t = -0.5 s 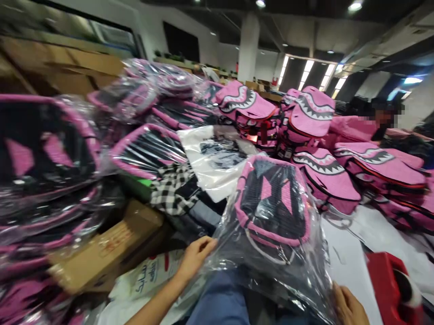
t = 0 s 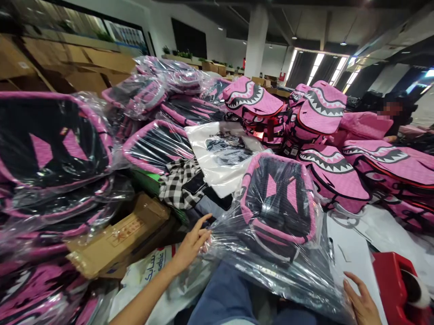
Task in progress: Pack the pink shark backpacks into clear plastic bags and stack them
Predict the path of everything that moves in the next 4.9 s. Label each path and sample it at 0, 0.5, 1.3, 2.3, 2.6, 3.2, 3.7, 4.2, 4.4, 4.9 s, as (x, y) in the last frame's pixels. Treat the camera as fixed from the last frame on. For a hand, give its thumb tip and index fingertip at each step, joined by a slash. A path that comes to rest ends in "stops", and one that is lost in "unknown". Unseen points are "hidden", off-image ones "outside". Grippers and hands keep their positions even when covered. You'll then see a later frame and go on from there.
clear plastic bag: (273, 230) (275, 217) (273, 212) (272, 209) (270, 207) (273, 208) (275, 213) (275, 212) (274, 210) (275, 208)
strip of clear tape: hidden hidden hidden hidden outside outside (338, 285) (293, 237) (293, 234) hidden
left hand: (214, 231)/(215, 219) (218, 231)/(213, 236) (268, 242)/(263, 239) (270, 224)/(262, 231) (271, 225)/(260, 230) (272, 227)/(257, 230) (271, 223)/(261, 230) stops
right hand: (344, 280)/(343, 274) (353, 280)/(351, 290) (348, 260)/(336, 260) outside outside outside (334, 285)/(339, 299) (294, 242)/(299, 246) (294, 238)/(299, 244) (296, 253)/(308, 257)

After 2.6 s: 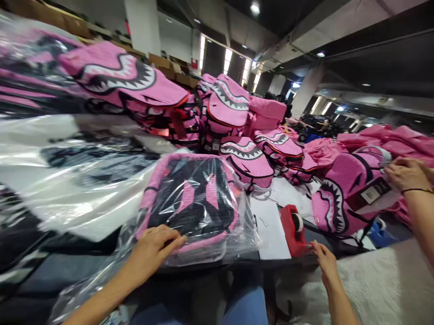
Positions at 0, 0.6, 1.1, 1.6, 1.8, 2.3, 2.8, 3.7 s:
strip of clear tape: (307, 246) (316, 249) (254, 256) (219, 234) (218, 232) hidden hidden hidden
right hand: (314, 239)/(311, 245) (319, 248)/(319, 253) (249, 260)/(257, 266) (221, 238)/(225, 240) (220, 235)/(225, 238) (213, 255)/(228, 250) (219, 227)/(223, 229) (223, 239)/(215, 227)

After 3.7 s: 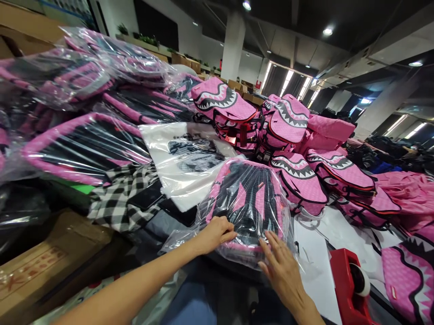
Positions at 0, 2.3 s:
left hand: (238, 232)/(226, 241) (211, 223)/(215, 220)
right hand: (266, 254)/(261, 238) (287, 260)/(287, 246)

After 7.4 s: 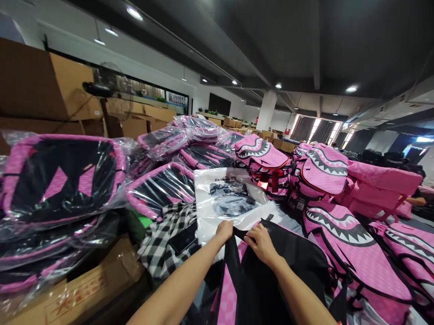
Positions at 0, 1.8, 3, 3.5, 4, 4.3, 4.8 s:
pink shark backpack: (271, 280) (275, 294) (276, 309) (280, 295) (283, 301) (289, 312) (283, 306)
right hand: (245, 238)/(247, 245) (304, 242)/(312, 247) (297, 256)/(296, 253) (294, 270)/(293, 255) (287, 278)/(287, 262) (301, 285)/(292, 277) outside

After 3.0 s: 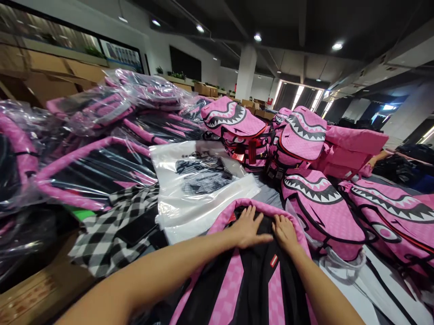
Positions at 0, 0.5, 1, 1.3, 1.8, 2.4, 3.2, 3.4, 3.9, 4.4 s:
pink shark backpack: (251, 271) (255, 258) (256, 266) (260, 277) (255, 272) (255, 252) (239, 244) (234, 241) (242, 297) (242, 297)
clear plastic bag: hidden hidden hidden hidden hidden hidden (199, 186) (199, 185) (207, 217) (186, 240)
left hand: (271, 235)/(263, 217) (270, 224)/(265, 211) outside (262, 272)/(264, 262) (262, 270)/(265, 244) (273, 264)/(269, 233) unknown
right hand: (274, 220)/(273, 218) (270, 234)/(270, 221) (263, 242)/(264, 228) (274, 249)/(267, 242) outside/(232, 322) (273, 219)/(272, 224) (234, 171)/(231, 173) (238, 171)/(236, 172) (208, 281)/(197, 253) (173, 307)/(177, 285)

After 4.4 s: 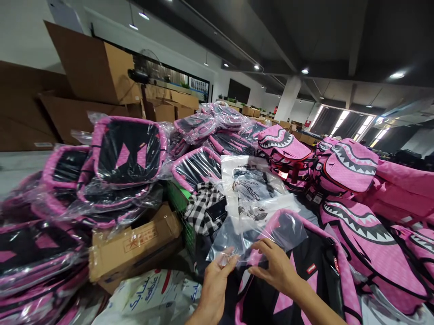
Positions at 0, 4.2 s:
clear plastic bag: (256, 226) (295, 267)
left hand: (238, 255)/(233, 250) (254, 267)/(251, 260)
right hand: (249, 265)/(250, 253) outside

